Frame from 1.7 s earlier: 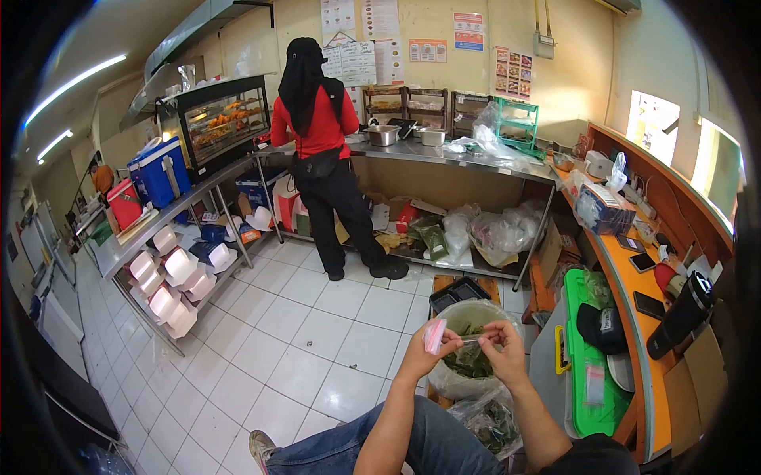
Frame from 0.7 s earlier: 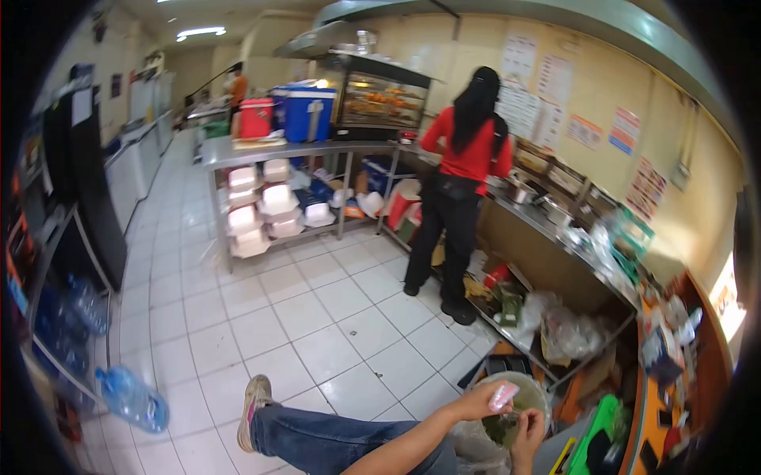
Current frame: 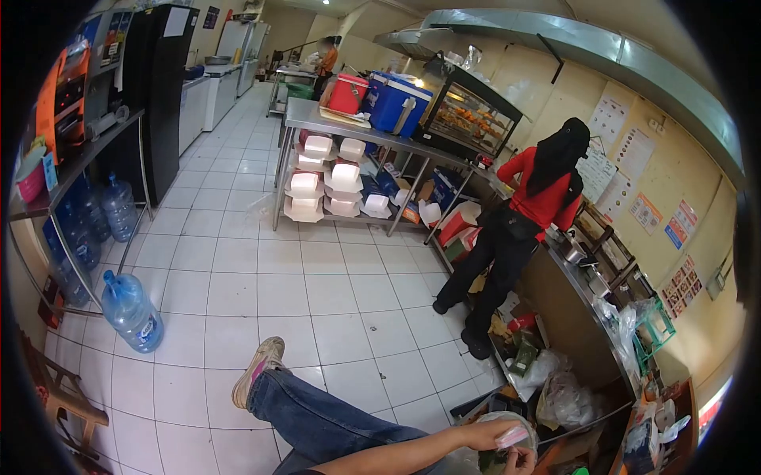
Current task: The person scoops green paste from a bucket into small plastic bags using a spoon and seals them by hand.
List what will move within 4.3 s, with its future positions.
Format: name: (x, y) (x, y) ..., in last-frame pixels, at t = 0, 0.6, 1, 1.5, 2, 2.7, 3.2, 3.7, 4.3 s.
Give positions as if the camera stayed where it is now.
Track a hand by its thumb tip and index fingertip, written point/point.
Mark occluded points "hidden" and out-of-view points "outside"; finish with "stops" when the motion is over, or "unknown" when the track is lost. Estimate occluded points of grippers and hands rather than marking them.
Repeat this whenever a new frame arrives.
bundle of small pink-striped plastic bags: (511, 437) (513, 441) (512, 429) (510, 443) (507, 443) (503, 411) (498, 427) (498, 417) (504, 429)
small clear plastic bag: (504, 458) (507, 455) (509, 453) (503, 460) (497, 467) outside hidden hidden hidden
left hand: (507, 445)/(523, 429) (509, 448)/(518, 438) (504, 438)/(521, 421) (503, 455)/(515, 442) (502, 453)/(517, 435) (511, 421)/(511, 422) (503, 437)/(510, 430) (510, 429)/(508, 430) (506, 448)/(515, 429)
right hand: (517, 448)/(514, 449) (515, 446)/(518, 444) (502, 450)/(504, 445) (510, 454)/(511, 454) (505, 456)/(506, 461) outside (508, 440)/(511, 437) (537, 456)/(541, 456) (514, 451)/(526, 444)

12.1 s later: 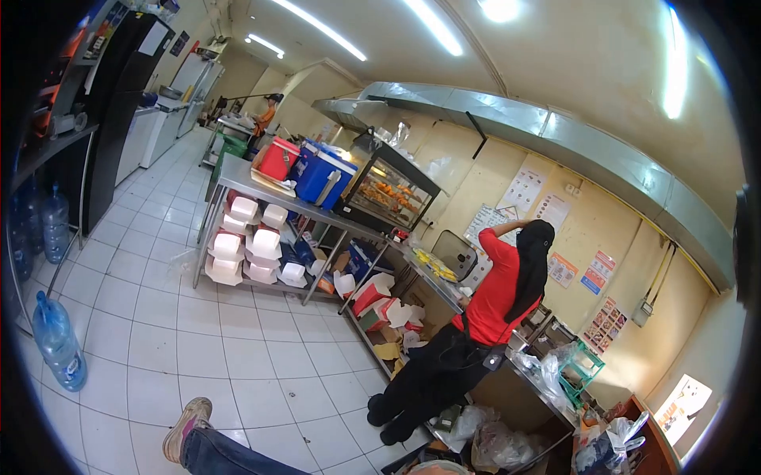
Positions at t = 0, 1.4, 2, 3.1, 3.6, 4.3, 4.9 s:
left hand: outside outside/(453, 463) (450, 468)/(450, 455) stops
right hand: (473, 474)/outside outside outside outside outside outside outside

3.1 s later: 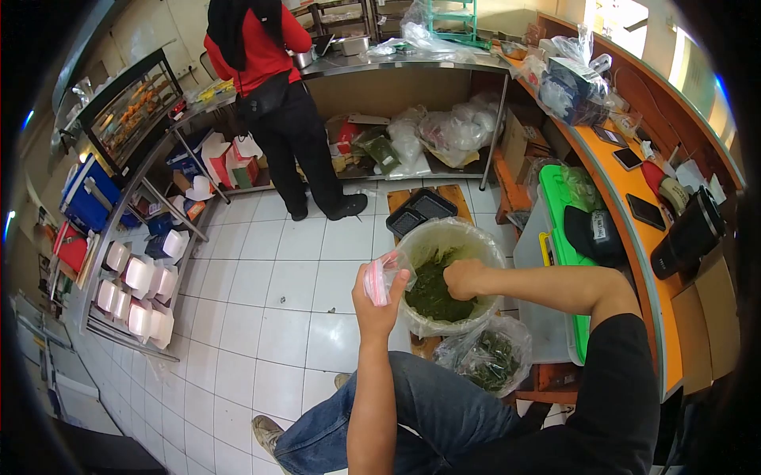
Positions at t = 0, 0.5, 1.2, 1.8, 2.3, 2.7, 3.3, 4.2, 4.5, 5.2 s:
bundle of small pink-striped plastic bags: (377, 283) (377, 281) (375, 282) (372, 283) (374, 282) (384, 283) (404, 285) (417, 290) (419, 290) (410, 288)
small clear plastic bag: (398, 268) (399, 268) (394, 267) (389, 267) (392, 267) (402, 270) (419, 276) (432, 290) (434, 289) (428, 285)
metal spoon: hidden hidden (451, 295) (462, 299) (477, 290) (479, 289) (481, 286) (471, 270) (467, 270) (443, 275)
left hand: (408, 271)/(392, 257) (409, 271)/(392, 256) (409, 272)/(392, 258) (402, 272)/(390, 258) (401, 272)/(389, 258) (410, 276)/(393, 263) (426, 287)/(410, 270) (439, 298)/(422, 277) stops
right hand: (459, 289)/(460, 285) (429, 295)/(432, 298) (453, 289)/(454, 296) (469, 294)/(466, 304) (503, 291)/(494, 299) (508, 293)/(497, 300) (514, 291)/(502, 296) (503, 260)/(495, 270) (493, 257)/(487, 268) (480, 272)/(471, 266)

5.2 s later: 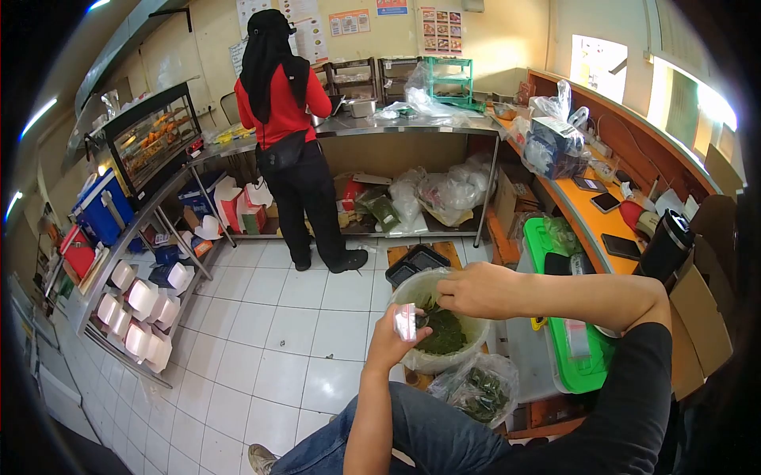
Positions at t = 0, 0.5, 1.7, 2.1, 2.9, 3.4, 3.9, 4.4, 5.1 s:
bundle of small pink-striped plastic bags: (405, 323) (403, 321) (395, 322) (381, 319) (382, 319) (392, 317) (386, 313) (372, 303) (368, 309)
small clear plastic bag: (421, 321) (419, 321) (419, 330) (412, 321) (412, 324) (417, 330) hidden hidden (495, 326)
metal spoon: (433, 309) (435, 311) hidden hidden hidden hidden hidden hidden (412, 316)
left hand: (431, 331)/(417, 313) (429, 331)/(412, 312) (422, 322)/(420, 308) (407, 313)/(402, 312) (408, 312)/(401, 311) (412, 316)/(406, 313) (413, 317)/(397, 295) (398, 303)/(378, 285) (378, 307)/(395, 312)
right hand: (464, 305)/(456, 301) (461, 309)/(460, 300) (427, 312)/(424, 307) (427, 308)/(426, 304) (421, 309)/(423, 307) (418, 313)/(417, 308) (428, 304)/(427, 300) (414, 332)/(410, 323) (497, 325)/(496, 323)

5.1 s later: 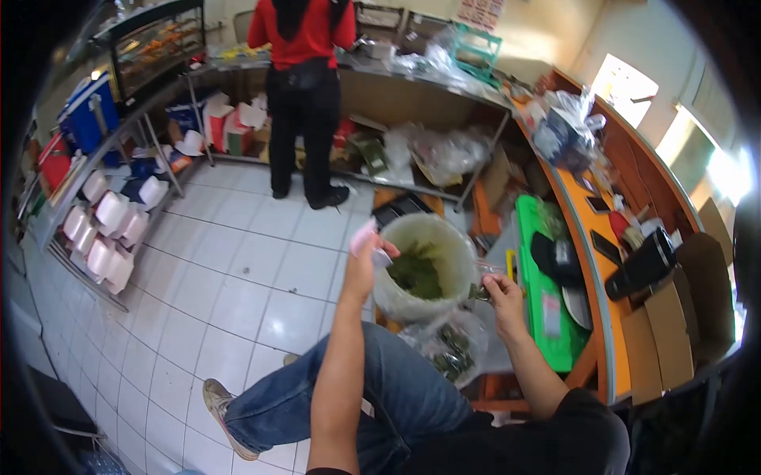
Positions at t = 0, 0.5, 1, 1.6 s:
bundle of small pink-striped plastic bags: (363, 236) (372, 241) (390, 255) (383, 238)
small clear plastic bag: (483, 283) (467, 333) hidden hidden
left hand: (375, 236)/(390, 245) (391, 241)/(393, 240) (405, 261)/(402, 241) (407, 247)/(403, 242)
right hand: (485, 282)/(484, 280) (466, 336)/(473, 324) (413, 261)/(414, 251) (442, 240)/(443, 233)

